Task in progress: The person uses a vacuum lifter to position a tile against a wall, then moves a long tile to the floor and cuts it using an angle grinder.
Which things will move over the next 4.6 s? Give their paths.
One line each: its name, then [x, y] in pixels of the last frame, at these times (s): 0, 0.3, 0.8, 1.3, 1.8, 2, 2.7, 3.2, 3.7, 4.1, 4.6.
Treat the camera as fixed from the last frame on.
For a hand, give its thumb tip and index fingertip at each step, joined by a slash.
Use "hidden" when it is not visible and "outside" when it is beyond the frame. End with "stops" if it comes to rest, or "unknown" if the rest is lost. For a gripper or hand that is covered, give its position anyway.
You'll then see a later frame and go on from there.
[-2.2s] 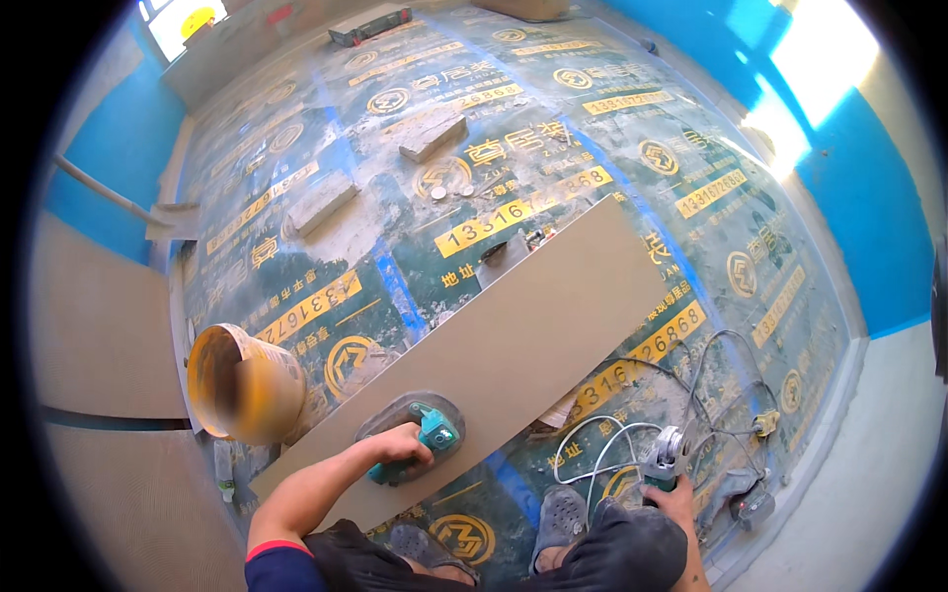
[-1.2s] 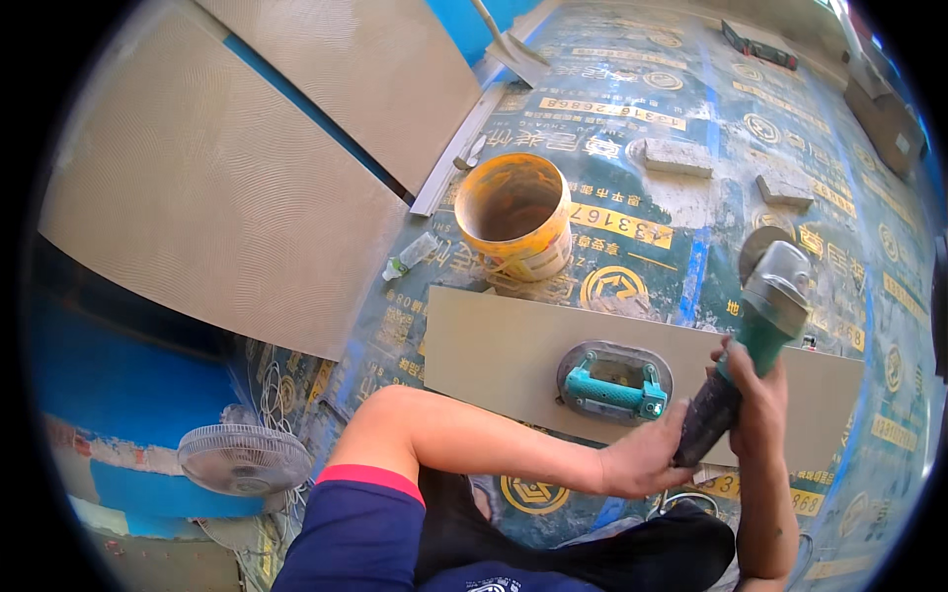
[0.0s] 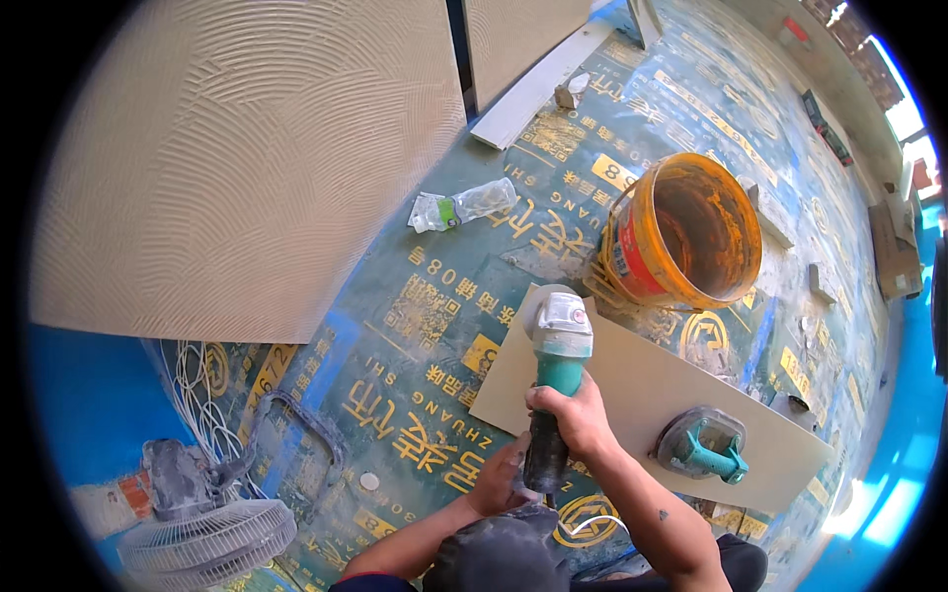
teal and silver angle grinder: [557, 377] [531, 371] [560, 384] [544, 370] [630, 410] [663, 421] [703, 435] [727, 446] [767, 462] [759, 462] [778, 470]
long beige tile: [664, 411] [664, 411] [664, 411] [665, 422] [658, 430] [651, 429] [632, 430] [637, 432] [651, 429] [656, 428] [683, 426]
left hand: [537, 474]/[534, 435] [513, 480]/[501, 427] [487, 427]/[485, 400] [491, 340]/[496, 357] [486, 343]/[494, 353] [480, 341]/[491, 349] [469, 342]/[468, 350] [458, 335]/[466, 336] [445, 326]/[455, 320] [442, 312]/[449, 308] [648, 345]/[648, 322]
right hand: [535, 393]/[547, 379] [510, 380]/[527, 367] [536, 391]/[552, 378] [520, 379]/[537, 369] [611, 410]/[614, 408] [645, 419]/[644, 418] [690, 440]/[687, 436] [717, 451]/[709, 449] [761, 463]/[753, 463] [752, 468]/[746, 462] [772, 473]/[768, 470]

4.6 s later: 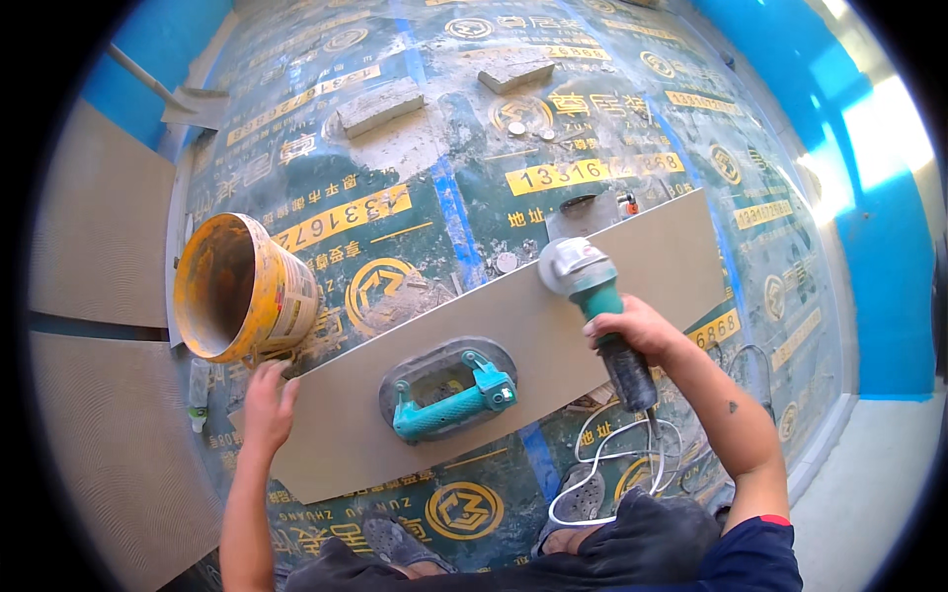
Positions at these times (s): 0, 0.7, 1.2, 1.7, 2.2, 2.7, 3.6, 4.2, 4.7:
teal and silver angle grinder: [603, 312] [643, 293] [652, 287] [712, 251] [693, 262] [732, 238] [709, 250] [742, 404] [806, 425]
long beige tile: [489, 352] [529, 331] [540, 324] [558, 317] [559, 315] [563, 307] [555, 314] [573, 318] [671, 369]
teal vacuum suction lifter: [449, 394] [449, 394] [449, 394] [449, 394] [449, 394] [449, 394] [449, 394] [454, 414] [509, 475]
left hand: [293, 384]/[284, 366] [420, 345]/[392, 334] [413, 348]/[389, 335] [409, 351]/[387, 340] [406, 352]/[382, 342] [405, 352]/[383, 342] [407, 353]/[383, 343] [415, 366]/[392, 356] [445, 467]/[433, 452]
right hand: [589, 328]/[591, 323] [632, 307]/[632, 303] [647, 301]/[644, 298] [706, 253]/[701, 257] [687, 270]/[684, 271] [720, 234]/[717, 240] [699, 251]/[697, 256] [744, 419]/[731, 394] [801, 438]/[799, 407]

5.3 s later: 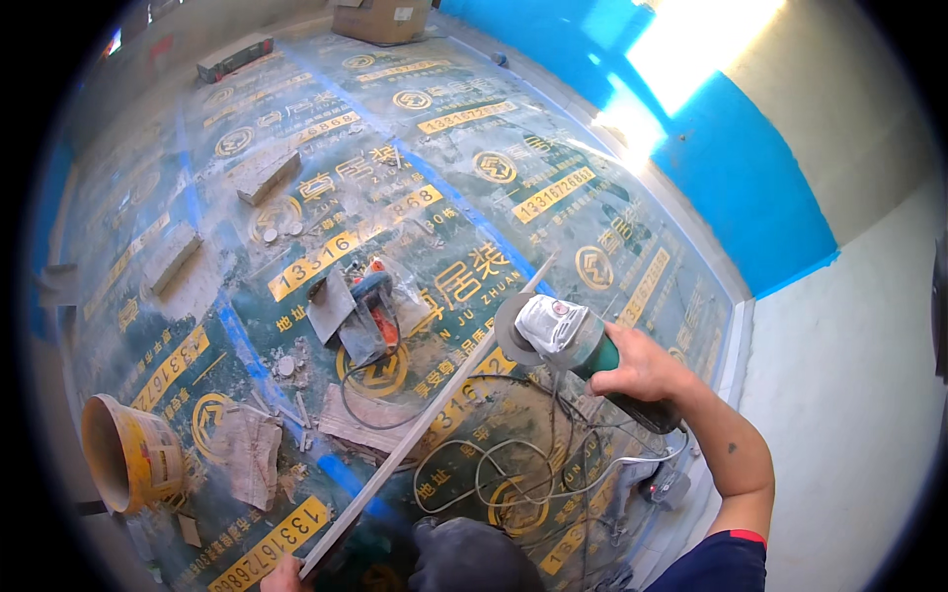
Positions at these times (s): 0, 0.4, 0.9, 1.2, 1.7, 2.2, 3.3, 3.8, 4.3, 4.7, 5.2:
teal and silver angle grinder: [590, 354] [618, 311] [617, 326] [630, 305] [627, 309] [621, 324] [621, 319] [623, 309] [628, 310] [606, 352] [599, 362]
left hand: [307, 577]/[299, 558] [302, 586]/[301, 560] [304, 589]/[306, 566] stops
right hand: [593, 387]/[587, 338] [614, 335]/[612, 304] [619, 346]/[614, 310] [627, 325]/[622, 296] [628, 328]/[621, 304] [623, 343]/[617, 310] [622, 343]/[614, 309] [625, 333]/[616, 305] [628, 332]/[620, 304] [610, 377]/[602, 332] [605, 391]/[590, 338]

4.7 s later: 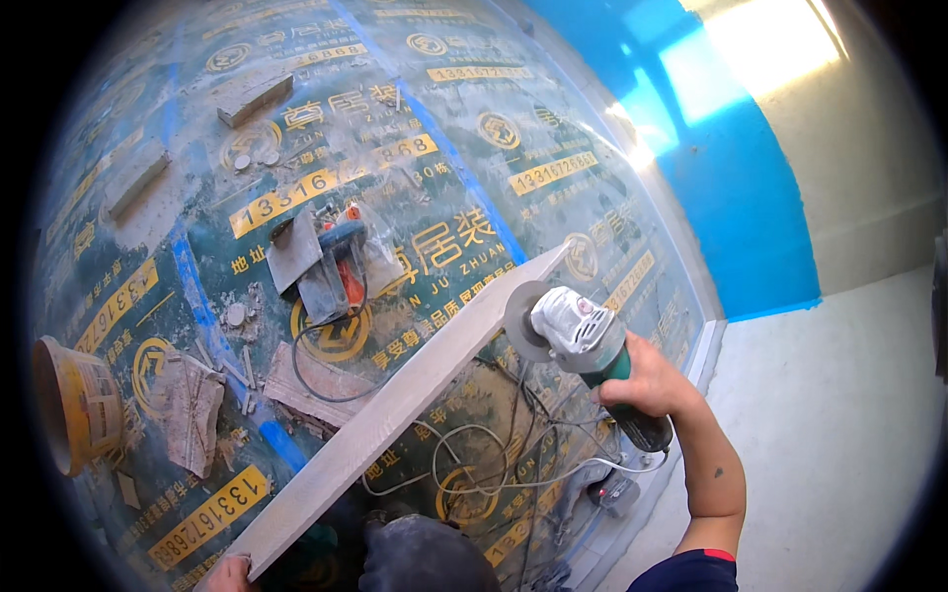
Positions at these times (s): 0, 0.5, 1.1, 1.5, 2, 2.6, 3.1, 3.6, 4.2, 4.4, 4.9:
teal and silver angle grinder: [600, 360] [593, 371] [606, 355] [632, 317] [635, 311] [569, 392] [536, 438] [573, 395] [528, 448] [527, 452] [504, 477]
long beige tile: [397, 403] [397, 404] [397, 405] [399, 404] [401, 402] [393, 405] [387, 412] [385, 415] [367, 430] [363, 437] [345, 457]
right hand: [602, 388]/[598, 335] [596, 404]/[586, 341] [604, 387]/[598, 334] [631, 337]/[624, 314] [634, 329]/[626, 305] [576, 435]/[572, 368] [549, 472]/[549, 404] [573, 439]/[572, 377] [540, 488]/[542, 421] [533, 496]/[535, 431] [510, 525]/[513, 456]

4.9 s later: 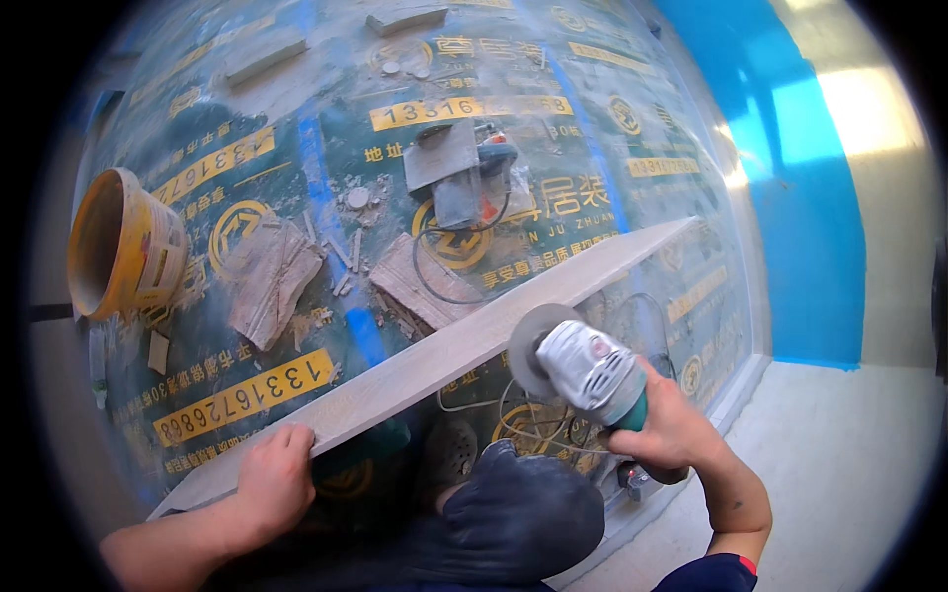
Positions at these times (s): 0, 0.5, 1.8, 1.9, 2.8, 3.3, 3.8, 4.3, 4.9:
teal and silver angle grinder: [615, 392] [595, 408] [624, 450] [620, 451] [468, 499] [387, 525] [403, 488] [373, 480] [299, 388]
long beige tile: [452, 351] [431, 362] [390, 380] [385, 382] [347, 394] [351, 385] [318, 411] [300, 409] [279, 423]
teal vacuum suction lifter: [370, 443] [369, 441] [349, 450] [349, 449] [349, 441] [341, 443] [340, 438] [328, 437] [302, 452]
left hand: [299, 461]/[305, 446] [304, 457]/[311, 439] [256, 501]/[290, 449] [253, 506]/[282, 453] [151, 522]/[163, 492] [166, 512]/[163, 496] [169, 520]/[166, 506] [167, 510]/[164, 501] [175, 518]/[168, 503]
right hand: [612, 437]/[623, 377] [588, 451]/[602, 387] [615, 488]/[616, 431] [611, 491]/[613, 431] [451, 564]/[481, 466] [372, 580]/[407, 502] [393, 563]/[417, 464] [373, 557]/[389, 445] [290, 433]/[300, 365]

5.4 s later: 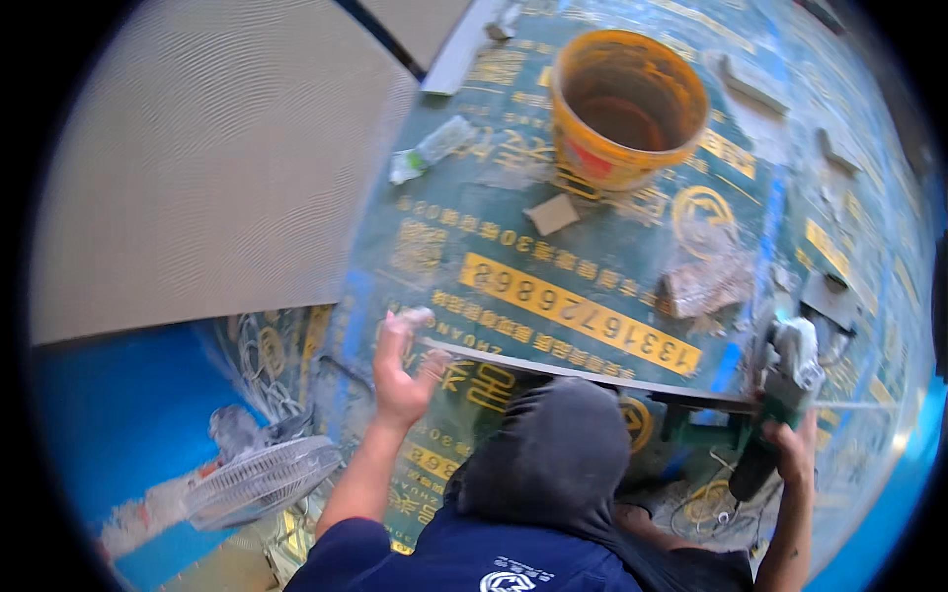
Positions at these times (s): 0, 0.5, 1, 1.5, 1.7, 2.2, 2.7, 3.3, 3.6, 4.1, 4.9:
teal and silver angle grinder: [782, 403] [786, 399] [768, 361] [580, 380] [562, 374] [492, 358] [488, 356] [482, 354] [490, 359] [537, 373] [560, 385]
long beige tile: [652, 389] [621, 383] [574, 366] [544, 351] [546, 351] [530, 360] [525, 359] [521, 362] [537, 362] [574, 357] [587, 353]
teal vacuum suction lifter: [708, 429] [697, 428] [688, 424] hidden hidden hidden hidden hidden hidden hidden hidden
left hand: [447, 358]/[447, 332] [427, 328]/[442, 339] [428, 318]/[451, 315] [450, 302]/[480, 302] [454, 298]/[487, 300] [455, 298]/[486, 314] [455, 298]/[489, 304] [455, 302]/[485, 305] [457, 302]/[490, 309] [451, 302]/[482, 305] [447, 303]/[471, 298]
right hand: [774, 428]/[775, 387] [782, 420]/[783, 381] [775, 394]/[768, 336] [552, 406]/[588, 347] [535, 395]/[572, 349] [464, 374]/[504, 337] [458, 373]/[503, 335] [445, 375]/[503, 333] [453, 378]/[508, 338] [499, 391]/[550, 350] [519, 403]/[581, 356]

